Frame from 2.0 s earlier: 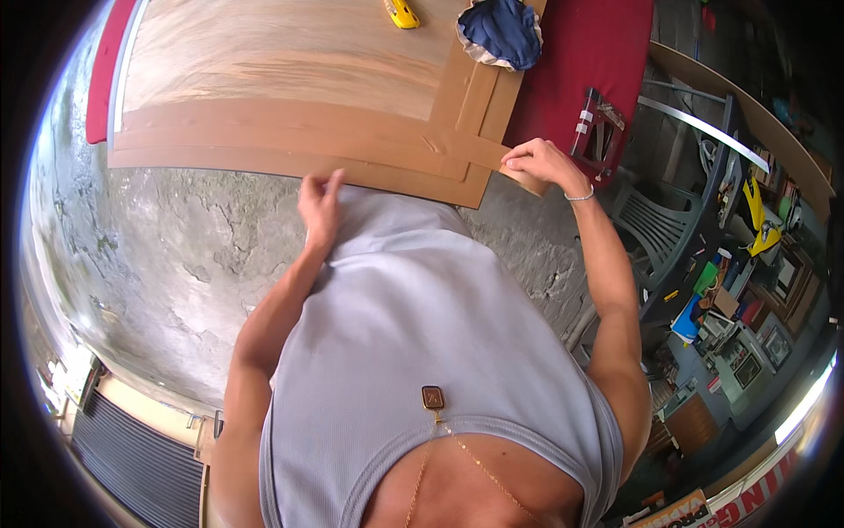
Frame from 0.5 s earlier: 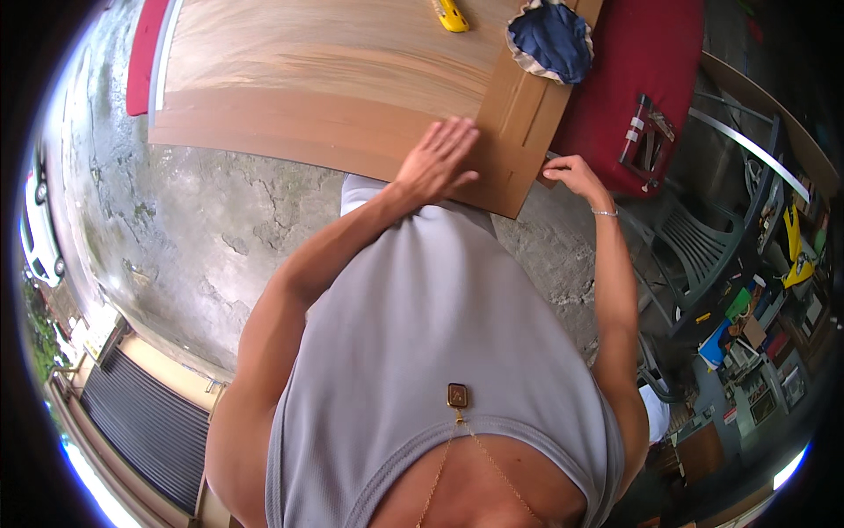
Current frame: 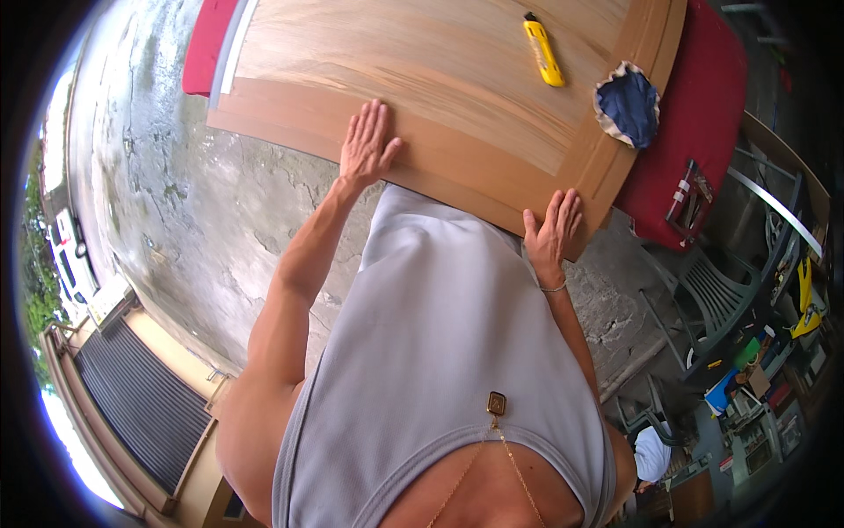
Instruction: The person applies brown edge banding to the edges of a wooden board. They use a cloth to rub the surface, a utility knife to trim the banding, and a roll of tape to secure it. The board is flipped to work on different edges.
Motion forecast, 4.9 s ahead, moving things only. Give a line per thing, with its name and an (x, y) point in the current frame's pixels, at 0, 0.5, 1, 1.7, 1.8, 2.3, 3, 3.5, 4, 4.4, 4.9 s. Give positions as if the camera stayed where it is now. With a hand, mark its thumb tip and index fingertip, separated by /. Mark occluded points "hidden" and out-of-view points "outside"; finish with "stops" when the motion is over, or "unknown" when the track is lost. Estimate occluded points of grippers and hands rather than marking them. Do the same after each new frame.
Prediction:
blue cloth with pale trim: (628, 106) (628, 106) (628, 106) (594, 174) (590, 189) (579, 204) (580, 205) (580, 200) (571, 220) (567, 206) (533, 186)
left hand: (399, 140)/(381, 105) (276, 93)/(255, 79) (273, 83)/(252, 79) (353, 120)/(319, 101) stops
right hand: (529, 211)/(562, 192) (448, 180)/(494, 171) (572, 122)/(595, 119) (594, 167)/(596, 159) (585, 186)/(586, 175) (568, 191)/(570, 185) (572, 192)/(575, 185) (572, 187)/(574, 180) (562, 202)/(563, 197) (559, 193)/(559, 188) (522, 173)/(521, 168)

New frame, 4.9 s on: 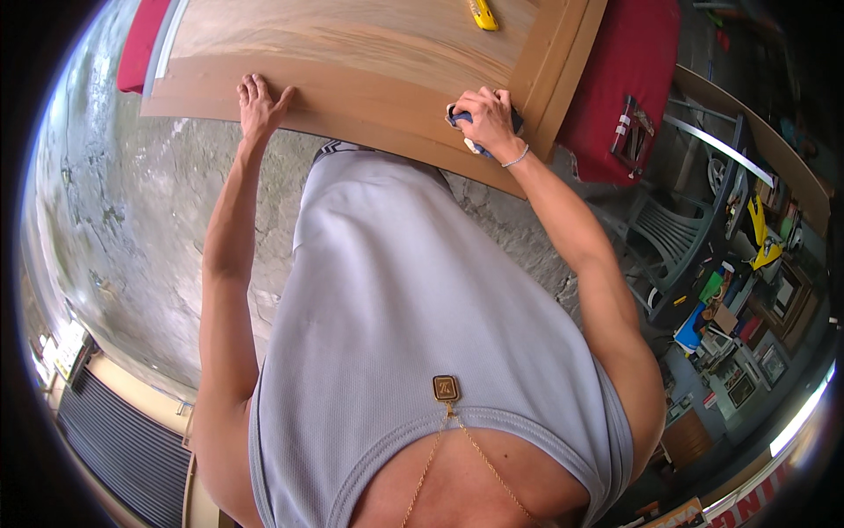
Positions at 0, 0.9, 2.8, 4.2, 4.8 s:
blue cloth with pale trim: (475, 124) (410, 97) (262, 63) (200, 52) (204, 29)
right hand: (461, 120)/(459, 115) (397, 98)/(392, 95) (257, 72)/(256, 68) (193, 66)/(197, 57) (205, 23)/(208, 12)

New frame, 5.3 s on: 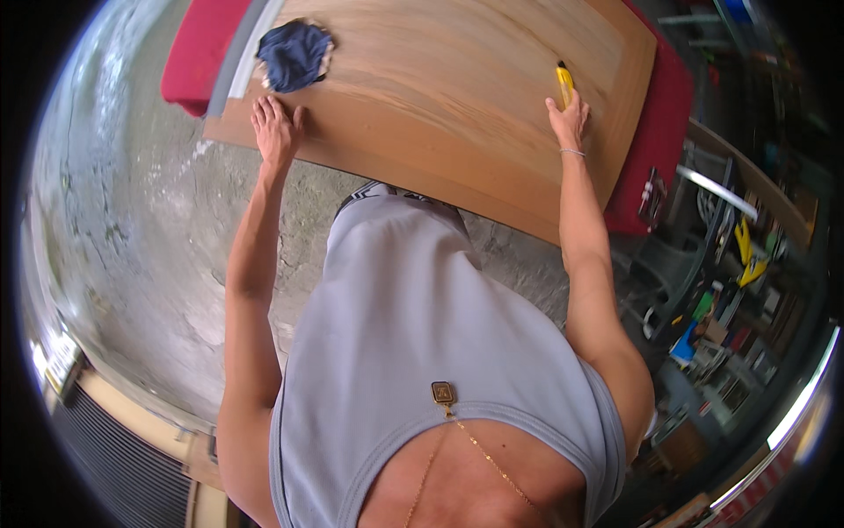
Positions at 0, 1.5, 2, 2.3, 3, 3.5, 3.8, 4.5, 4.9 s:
yellow utility knife: (566, 86) (639, 243) (637, 244) (621, 238) (598, 232) (600, 234) (599, 233) (589, 243) (587, 246)
left hand: (300, 109)/(269, 97) (549, 199)/(548, 188) (559, 192)/(550, 178) (561, 196)/(554, 187) (538, 220)/(560, 202) stops
right hand: (548, 98)/(571, 84) (614, 226)/(610, 215) (606, 227)/(600, 220) (588, 223)/(590, 216) (561, 227)/(571, 222) (561, 225)/(576, 218) (557, 225)/(575, 212) (552, 237)/(570, 225) (551, 241)/(569, 229)

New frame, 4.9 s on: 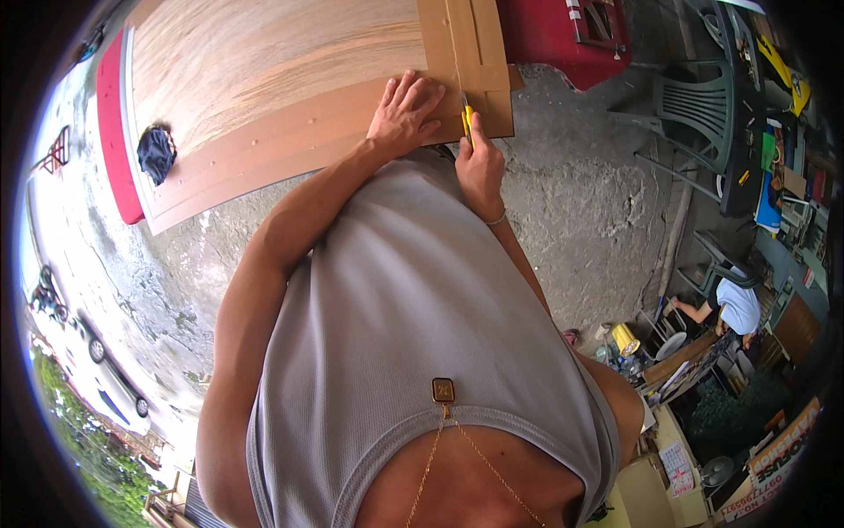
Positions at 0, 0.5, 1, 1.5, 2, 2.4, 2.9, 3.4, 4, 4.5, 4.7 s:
yellow utility knife: (468, 123) (500, 112) (551, 96) (644, 98) (637, 102) (604, 88) (576, 70) (484, 17) (438, 8) stops
roll of brown tape: hidden hidden (522, 79) (587, 53) (594, 63) (541, 58) (507, 47) outside (310, 23) stops
left hand: (437, 123)/(443, 88) (442, 121)/(447, 84) (454, 117)/(456, 79) (453, 120)/(457, 78) (452, 123)/(461, 83) (507, 87)/(507, 34) (462, 76)/(461, 29) (369, 31)/(357, 14) (346, 82)/(314, 61) (381, 103)/(336, 71) (385, 105)/(342, 69)
right hand: (462, 140)/(477, 113) (488, 121)/(502, 115) (531, 76)/(536, 81) (607, 59)/(621, 76) (606, 70)/(623, 83) (584, 66)/(597, 70) (568, 50)/(571, 47) (477, 1)/(468, 17) (445, 55)/(474, 5) (453, 92)/(516, 49) (454, 93)/(517, 52)

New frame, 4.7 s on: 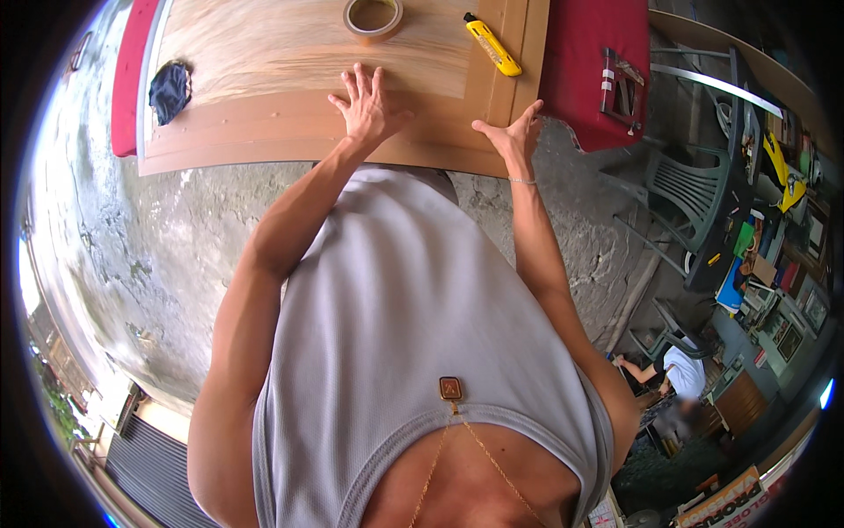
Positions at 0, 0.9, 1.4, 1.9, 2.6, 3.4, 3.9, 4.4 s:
left hand: (407, 117)/(378, 69) (400, 120)/(359, 74) (220, 154)/(242, 156) (229, 141)/(248, 136) (198, 150)/(216, 140) (188, 150)/(205, 135) (179, 160)/(199, 144) (182, 153)/(202, 139)
right hand: (474, 125)/(543, 103) (475, 120)/(533, 91) (354, 110)/(354, 102) (357, 112)/(361, 109) (300, 113)/(306, 110) (252, 115)/(257, 110) (205, 123)/(211, 115) (197, 125)/(200, 117)

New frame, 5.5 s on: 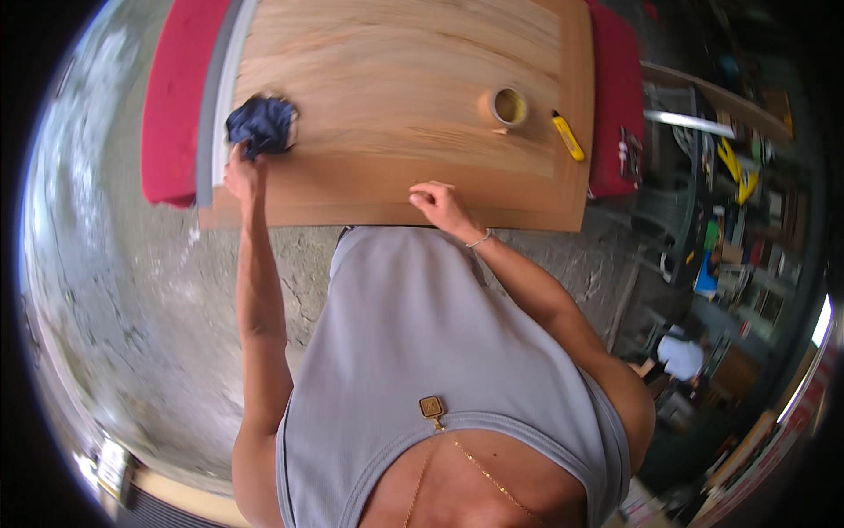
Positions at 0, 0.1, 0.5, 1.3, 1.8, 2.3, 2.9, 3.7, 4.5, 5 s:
wooden board with taped edges: (402, 92) (402, 92) (402, 92) (403, 76) (409, 80) (418, 74) (416, 51) (375, 92) (410, 102) (480, 150)
blue cloth with pale trim: (262, 125) (270, 112) (388, 67) stops
roll of brown tape: (504, 108) (504, 108) (504, 108) (504, 108) (504, 108) (504, 108) (504, 108) (504, 108) (519, 99) (480, 232)
left hand: (264, 151)/(241, 140) (264, 126)/(248, 121) (328, 138)/(306, 126) (268, 198)/(248, 206) (205, 102)/(185, 114) (208, 82)/(205, 108) (212, 209)/(225, 236) (327, 284)/(340, 292) (376, 234)/(379, 229) (472, 251)/(433, 242)
right hand: (414, 197)/(414, 191) (456, 190)/(457, 186) (566, 206)/(571, 212) (580, 175)/(567, 195) (599, 178)/(587, 196) (601, 186)/(590, 207) (593, 55)/(593, 79) outside (536, 95)/(525, 106) (513, 230)/(509, 244)

